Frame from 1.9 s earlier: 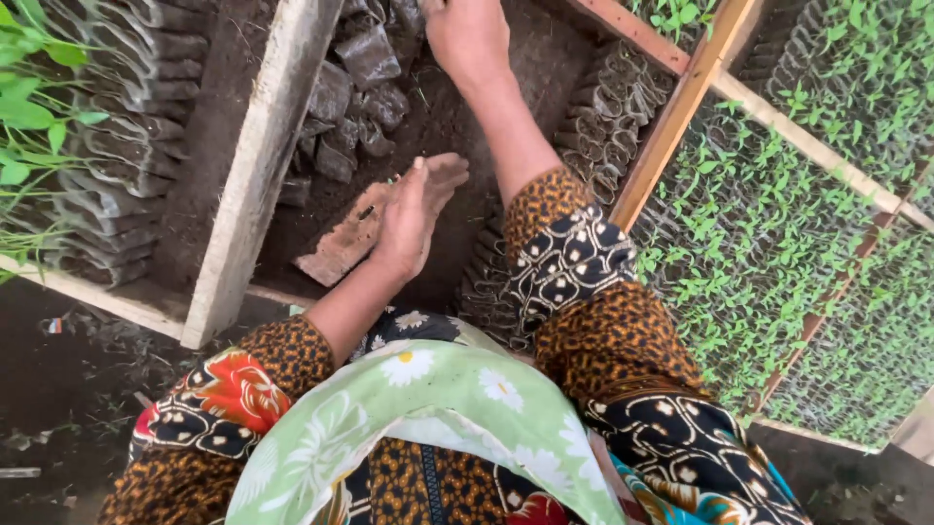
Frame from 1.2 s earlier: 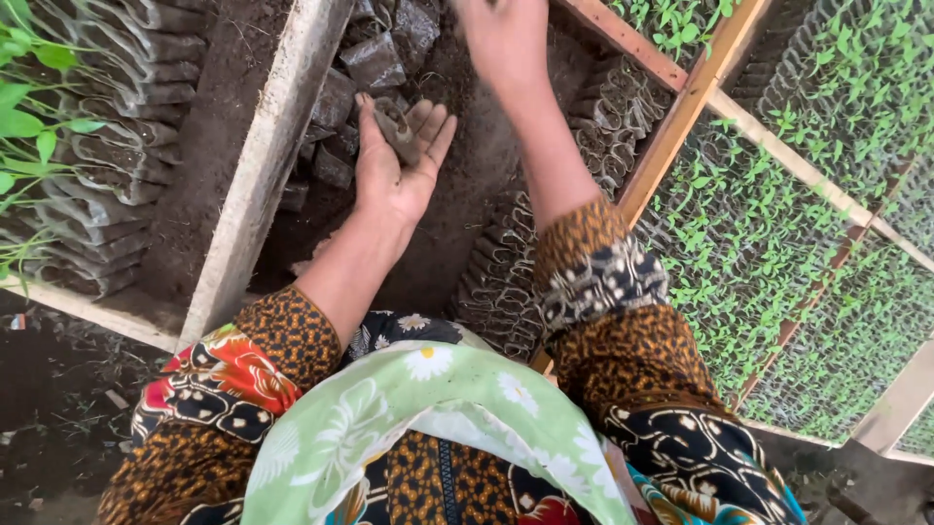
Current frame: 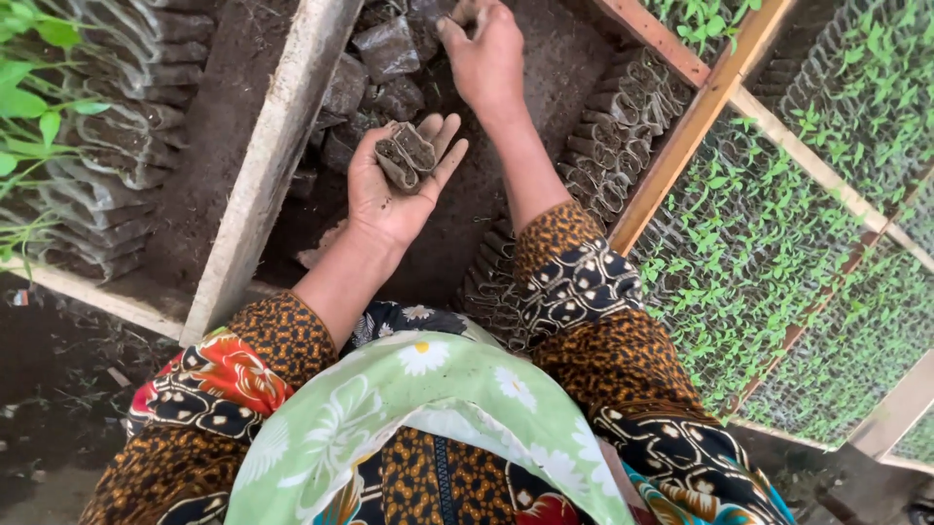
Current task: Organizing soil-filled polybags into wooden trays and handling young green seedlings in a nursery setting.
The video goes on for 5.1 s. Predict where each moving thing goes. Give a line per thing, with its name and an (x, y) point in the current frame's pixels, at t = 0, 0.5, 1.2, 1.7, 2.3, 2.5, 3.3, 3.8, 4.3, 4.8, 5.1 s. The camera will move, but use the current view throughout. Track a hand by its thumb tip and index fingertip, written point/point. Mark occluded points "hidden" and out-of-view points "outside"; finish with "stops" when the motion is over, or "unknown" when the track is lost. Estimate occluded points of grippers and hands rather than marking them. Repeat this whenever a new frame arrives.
bunch of soil-filled polybags: (406, 156) (396, 155) (401, 176) (438, 202) (443, 207) (447, 207) (476, 195) (555, 166) (543, 163) hidden hidden
left hand: (395, 127)/(404, 127) (380, 136)/(401, 113) (385, 154)/(402, 124) (427, 172)/(446, 157) (441, 179)/(456, 166) (440, 179)/(455, 168) (446, 163)/(474, 148) (494, 159)/(514, 137) (525, 157)/(525, 125) (489, 205)/(510, 196) (391, 227)/(414, 221)
right hand: (442, 23)/(459, 35) (447, 112)/(444, 114) (458, 136)/(459, 138) (466, 180)/(467, 163) (457, 200)/(466, 163) (460, 198)/(464, 161) (474, 225)/(483, 167) (585, 189)/(559, 132) (546, 135)/(545, 124) (528, 62)/(505, 21) (478, 97)/(461, 70)

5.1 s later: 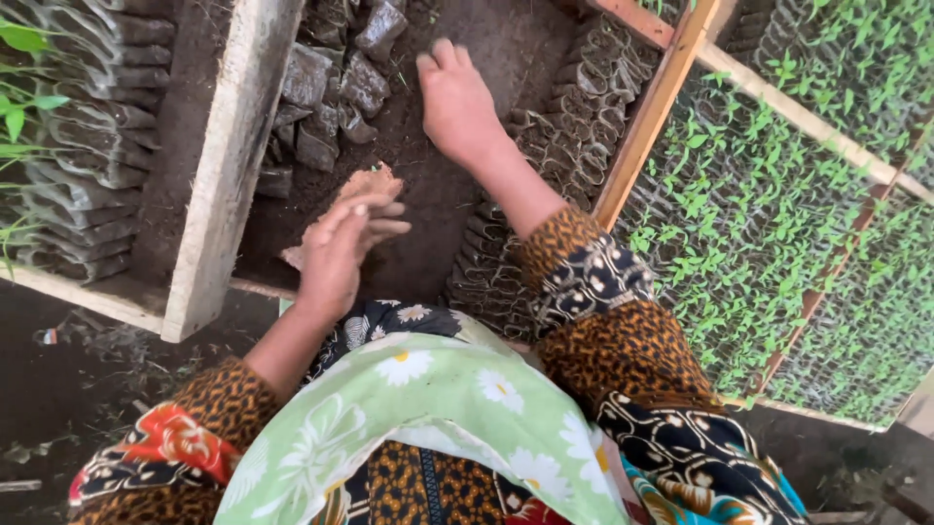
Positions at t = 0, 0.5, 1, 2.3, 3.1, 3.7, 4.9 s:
flat reddish wooden board: (355, 200) (341, 256) (457, 105) (490, 59) (287, 240) stops
bunch of soil-filled polybags: hidden hidden hidden hidden (361, 127) (351, 175) (370, 161)
left hand: (364, 207)/(386, 200) (287, 195)/(322, 178) (117, 196)/(160, 180) (196, 155)/(240, 152) (308, 205)/(335, 210) (324, 144)/(353, 162) (336, 148)/(355, 145)
right hand: (445, 80)/(427, 56) (350, 214)/(351, 211) (458, 135)/(471, 126) (487, 88)/(498, 73) (363, 152)/(372, 126) (359, 174)/(351, 138) (374, 184)/(397, 139)

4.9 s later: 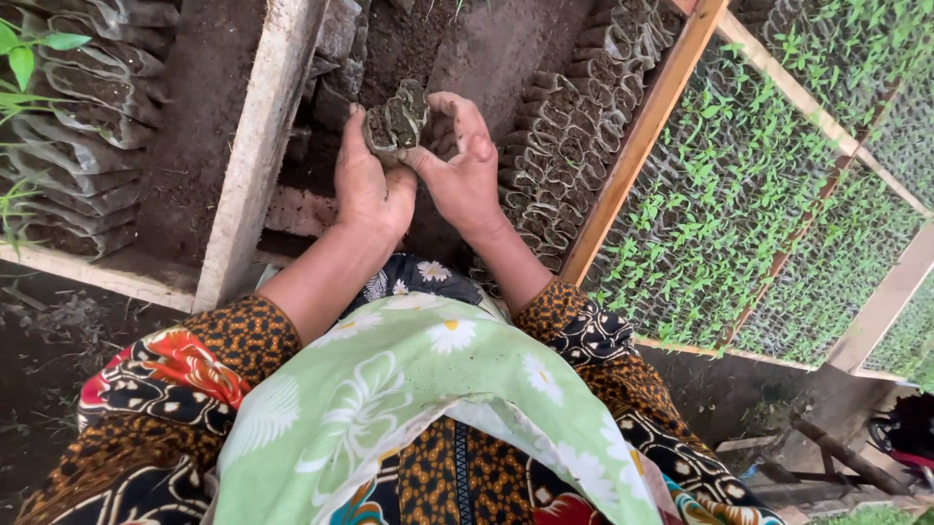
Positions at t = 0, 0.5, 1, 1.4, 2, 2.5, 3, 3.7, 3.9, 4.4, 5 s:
bunch of soil-filled polybags: (395, 124) (411, 132) (433, 140) (574, 44) (580, 44) (582, 49) hidden hidden hidden hidden hidden
bunch of soil-filled polybags: hidden hidden hidden outside outside outside outside (403, 67) (398, 68) (414, 57) (414, 56)
left hand: (356, 108)/(374, 105) (368, 101)/(398, 99) (381, 108)/(426, 101) (410, 81)/(446, 52) (561, 38)/(560, 18) (582, 69)/(572, 33) (406, 40)/(438, 50) (390, 29)/(407, 62) (393, 38)/(416, 47) (389, 36)/(409, 32) (399, 28)/(425, 30)
right hand: (403, 149)/(430, 100) (420, 137)/(421, 99) (401, 173)/(436, 105) (545, 73)/(564, 4) (592, 35)/(578, 4) (597, 42)/(579, 15) outside outside outside (455, 1)/(462, 9) outside

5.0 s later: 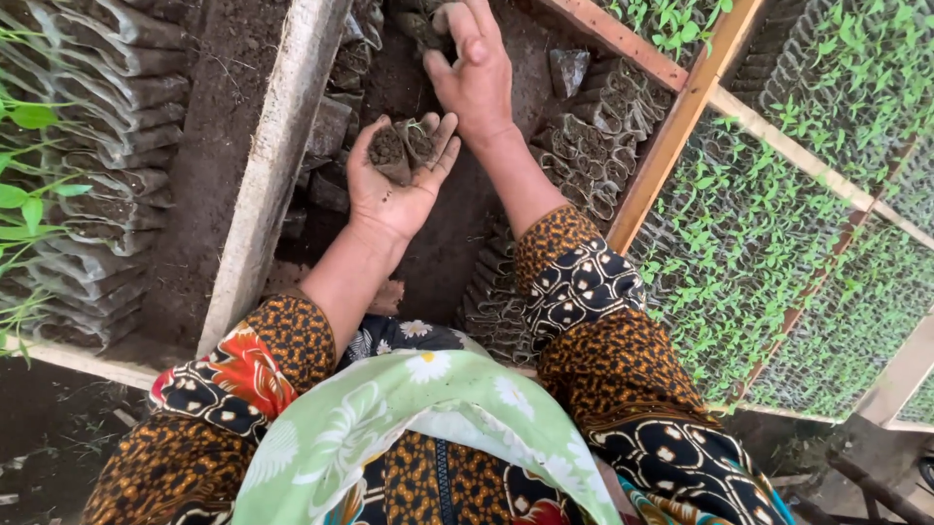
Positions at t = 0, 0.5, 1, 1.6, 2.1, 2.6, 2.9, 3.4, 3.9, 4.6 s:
bunch of soil-filled polybags: (400, 147) (405, 157) (407, 166) (417, 169) (423, 169) (446, 184) (457, 177) (446, 173) (453, 159) (448, 159)
soil-filled polybag: (419, 25) (466, 145) (449, 160) (459, 161) (462, 157) (498, 162) (520, 144) (574, 77) (577, 82) hidden
soil-filled polybag: (568, 71) (568, 71) (574, 81) (568, 106) (567, 116) (575, 121) hidden hidden hidden hidden
left hand: (385, 122)/(411, 120) (394, 128)/(410, 127) (403, 137)/(424, 131) (415, 139)/(434, 132) (416, 140)/(446, 128) (442, 160)/(467, 139) (455, 152)/(485, 125) (432, 146)/(451, 149) (436, 135)/(447, 135) (438, 132)/(448, 131)
right hand: (436, 54)/(444, 31) (471, 146)/(471, 132) (577, 88)/(584, 84) (561, 118)/(561, 81) (562, 112)/(572, 137) (488, 192)/(490, 137) (506, 167)/(502, 130) (582, 101)/(584, 53) (549, 83)/(579, 79) (473, 164)/(467, 165)

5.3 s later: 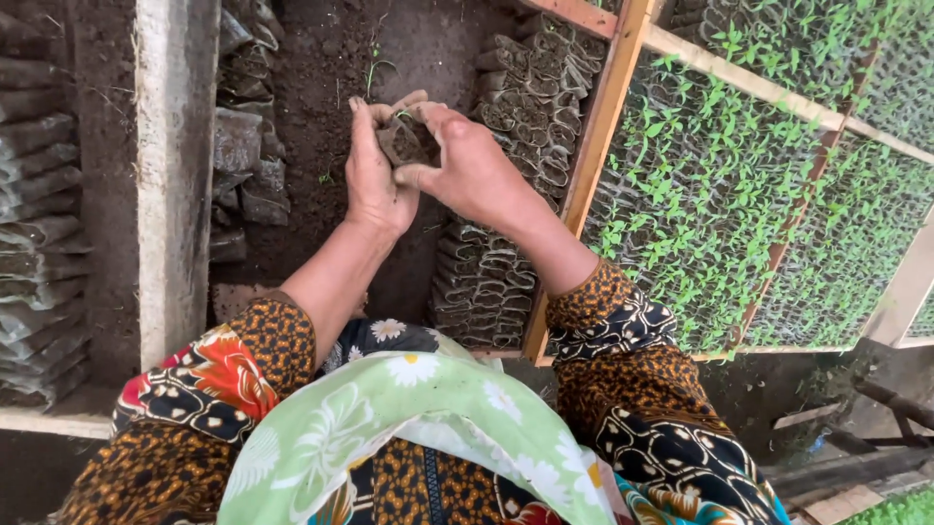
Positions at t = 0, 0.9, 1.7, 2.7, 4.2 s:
flat reddish wooden board: (248, 298) hidden hidden hidden (276, 317)
bunch of soil-filled polybags: (409, 141) (519, 22) (518, 27) (514, 26) hidden
left hand: (354, 101)/(390, 123) (473, 17)/(492, 15) (481, 35)/(493, 6) (498, 31)/(493, 3) (186, 270)/(142, 211)
right hand: (397, 177)/(400, 127) (538, 47)/outside (538, 41)/(541, 4) (529, 16)/outside (338, 308)/(328, 297)

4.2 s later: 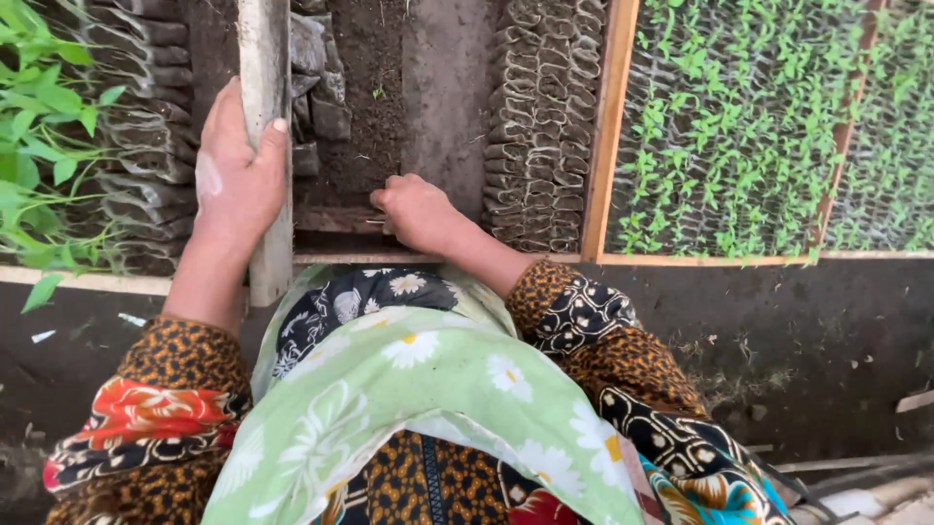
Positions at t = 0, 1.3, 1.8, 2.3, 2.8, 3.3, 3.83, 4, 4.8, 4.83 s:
flat reddish wooden board: (347, 220) outside (407, 4) (354, 187) (383, 190) stops
bunch of soil-filled polybags: hidden hidden hidden hidden (330, 113) (353, 128) (347, 147) (347, 151) (431, 40) (436, 30)
left hand: (275, 122)/(238, 78) (284, 131)/(249, 83) (280, 121)/(244, 72) (285, 116)/(250, 69) (343, 155)/(364, 146) (309, 131)/(338, 120) (324, 129)/(338, 121) (325, 129)/(347, 112) (392, 36)/(416, 31) (396, 25)/(420, 19)
right hand: (400, 219)/(390, 209) (443, 28)/(455, 33) (412, 56)/(426, 41) (391, 204)/(394, 194) (338, 138)/(337, 99) (351, 130)/(372, 113) (306, 32)/(305, 14) (339, 35)/(342, 25) (410, 75)/(419, 6) (416, 68)/outside

